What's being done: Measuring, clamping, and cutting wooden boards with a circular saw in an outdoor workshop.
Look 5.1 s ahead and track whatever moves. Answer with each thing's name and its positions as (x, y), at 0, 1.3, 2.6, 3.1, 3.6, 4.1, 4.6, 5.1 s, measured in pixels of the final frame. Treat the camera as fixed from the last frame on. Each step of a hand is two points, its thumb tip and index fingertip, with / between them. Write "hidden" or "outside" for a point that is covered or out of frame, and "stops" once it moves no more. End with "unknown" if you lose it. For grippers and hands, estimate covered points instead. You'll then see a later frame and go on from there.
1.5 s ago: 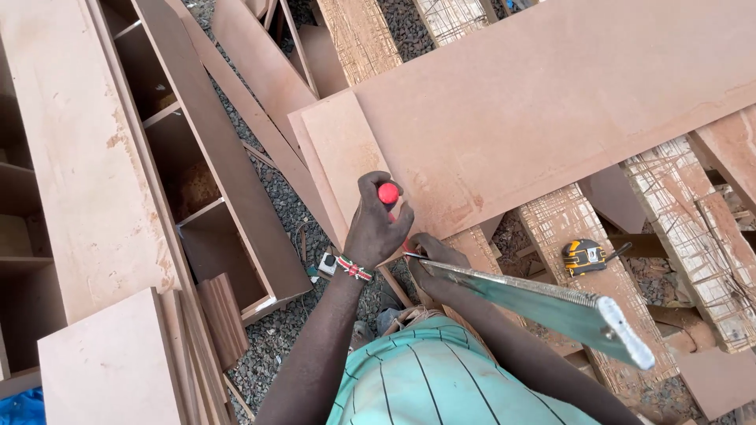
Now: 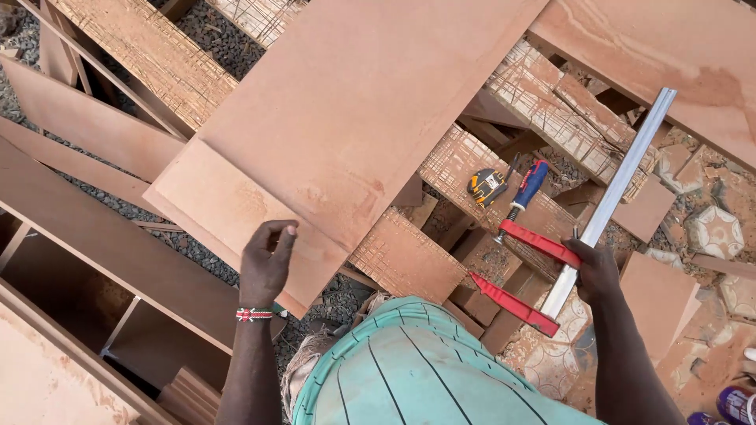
red bar clamp with blue handle: (579, 246) (538, 230) stops
long wide MDF board: (360, 112) (360, 112) (355, 117) (307, 140) (230, 257) (254, 290) (240, 291) (232, 369)
short narrow MDF strip: (242, 218) (246, 210) (530, 91) (469, 161) (469, 161) (469, 161) (469, 161) hidden
left hand: (294, 228)/(296, 224) (310, 216)/(233, 231) (246, 254)/(262, 277) (237, 250)/(256, 255) (136, 396)/(169, 405) outside outside outside
right hand: (559, 244)/(559, 251) (573, 128)/(577, 116) (539, 97)/(548, 90) (455, 143)/(457, 138) (400, 182)/(384, 148) (400, 219)/(396, 199) (387, 249)/(390, 248) (383, 310)/(391, 312)

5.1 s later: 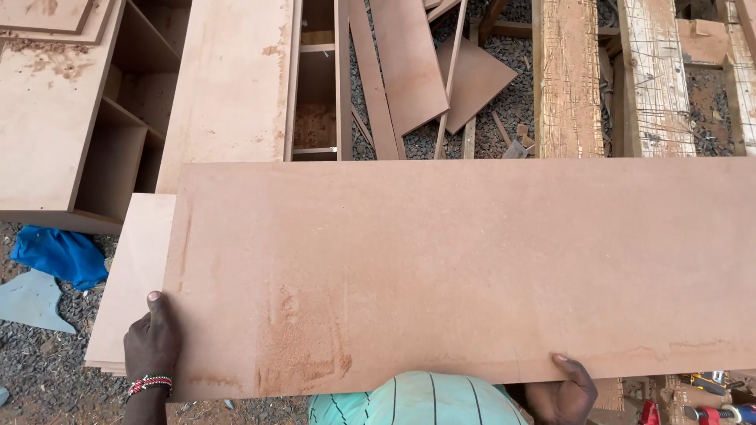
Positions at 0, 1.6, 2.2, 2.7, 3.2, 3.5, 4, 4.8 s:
long wide MDF board: (484, 272) (168, 259) (139, 228) (99, 189) (121, 103) (129, 112) (177, 114) (154, 122)
stack of large pale MDF panels: (132, 266) (132, 266) (132, 266) (132, 266) (132, 266) (132, 266) (132, 266) (201, 283)
right hand: (555, 354)/(564, 362) (290, 305)/(288, 283) (267, 216)/(263, 208) (275, 147)/(273, 146) (276, 174)/(300, 195) (281, 147)/(308, 164) (289, 139)/(312, 153) (291, 170)/(307, 188)

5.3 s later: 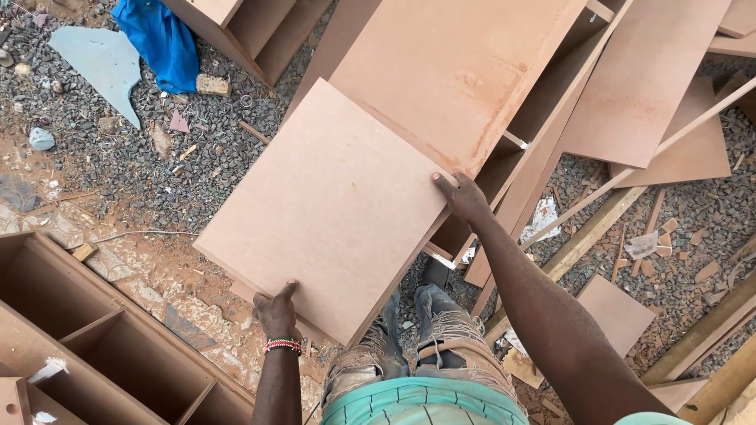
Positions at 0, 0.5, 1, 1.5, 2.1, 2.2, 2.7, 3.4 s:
stack of large pale MDF panels: (323, 210) (363, 175) (415, 124) (455, 78) (438, 104) stops
stack of large stained MDF panels: hidden (241, 243) (241, 243) (241, 243) (355, 223) (364, 224) (341, 257) (405, 221)
left hand: (293, 279)/(266, 293) (346, 259)/(308, 264) (400, 182)/(356, 185) (432, 136)/(391, 129) (269, 199)/(245, 204) (271, 203)/(247, 207) (191, 190)/(174, 212) (255, 201)/(231, 199)
right hand: (436, 175)/(448, 179) (460, 149)/(482, 140) (450, 145)/(493, 160) (468, 141)/(501, 144) (385, 268)/(404, 273) (378, 272)/(403, 275) (352, 317)/(346, 311) (376, 285)/(411, 265)

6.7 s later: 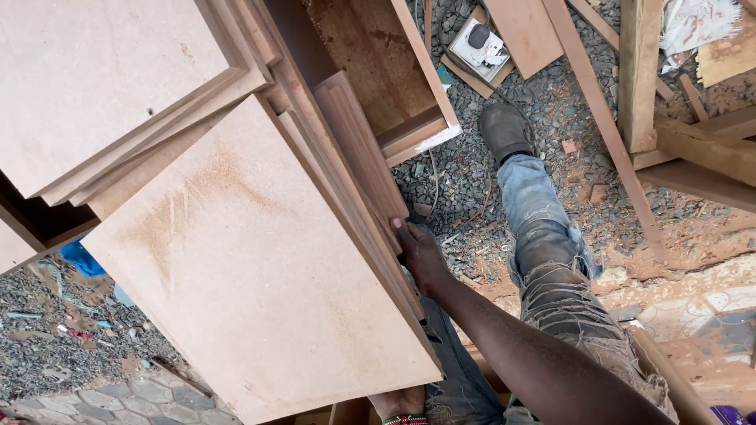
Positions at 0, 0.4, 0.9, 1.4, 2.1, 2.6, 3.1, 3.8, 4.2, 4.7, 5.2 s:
stack of large stained MDF panels: hidden (270, 261) (276, 260) (274, 256) (283, 248) (304, 242) (299, 239) (280, 257) stops
bunch of small square MDF boards: (360, 153) (371, 162) (376, 167) (439, 191) (478, 191) (588, 232) (620, 210) outside (436, 367) (350, 301) (361, 278)
right hand: (395, 216)/(383, 224) (410, 219)/(392, 212) (391, 201)/(379, 197) (462, 221)/(449, 214) (500, 233)/(486, 200) (646, 281)/(641, 227) (691, 273)/(690, 213) outside (579, 388)/(572, 258) (414, 255)/(393, 256) (417, 263)/(396, 261)

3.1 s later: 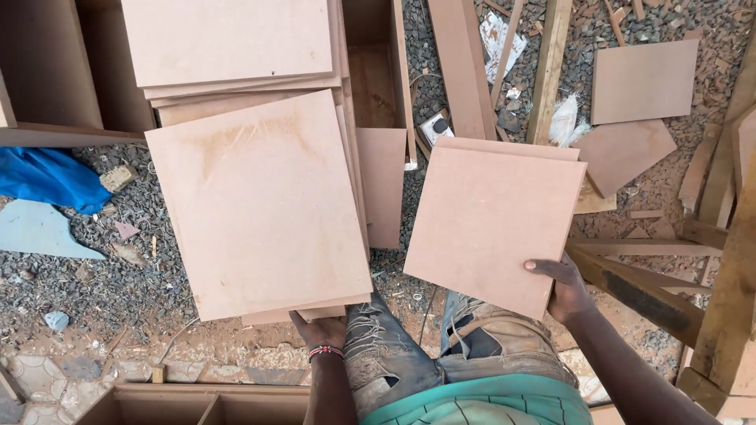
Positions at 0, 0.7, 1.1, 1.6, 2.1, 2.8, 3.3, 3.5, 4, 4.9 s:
bunch of small square MDF boards: (494, 224) (563, 259) (381, 229) (305, 237) (314, 231) (299, 236) (438, 217) (601, 204) outside outside
left hand: (286, 302)/(312, 295) (498, 230)/(448, 183) (324, 274)/(266, 211) (261, 293)/(205, 251) (285, 279)/(256, 253) (284, 275)/(266, 258) (381, 239)/(353, 194) (588, 206)/(541, 157) outside outside
right hand: (522, 265)/(528, 236) (612, 326)/(618, 263) (452, 267)/(463, 203) (360, 225)/(343, 224) (362, 229)/(346, 227) (375, 238)/(349, 207) (493, 261)/(494, 196) (650, 237)/(631, 204) outside outside

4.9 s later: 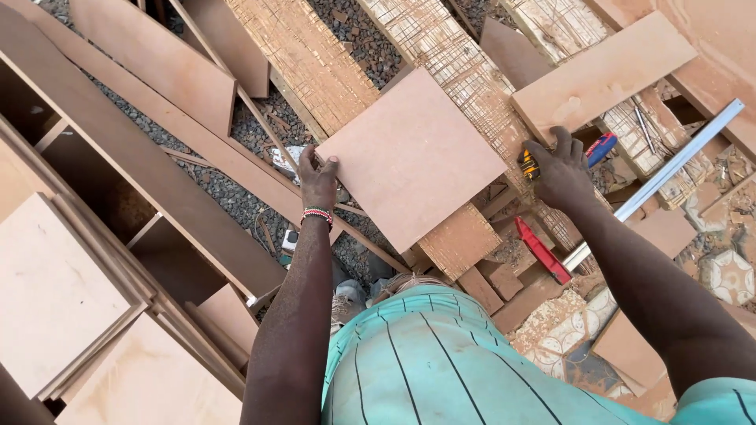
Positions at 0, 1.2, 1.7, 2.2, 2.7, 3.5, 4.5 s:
yellow and black tape measure: (532, 163) (452, 233) (458, 263) (455, 250) (459, 251) (370, 275) (359, 272)
left hand: (334, 157)/(313, 146) (395, 177)/(390, 176) (349, 123)/(352, 128) (349, 126)/(351, 129) (351, 122)/(345, 121) (397, 238)/(398, 260) (386, 246)/(392, 257)
right hand: (542, 181)/(526, 146) (444, 250)/(459, 220) (442, 276)/(447, 260) (447, 257)/(440, 238) (449, 254)/(441, 235) (507, 149)/(519, 128) (497, 154)/(491, 148)

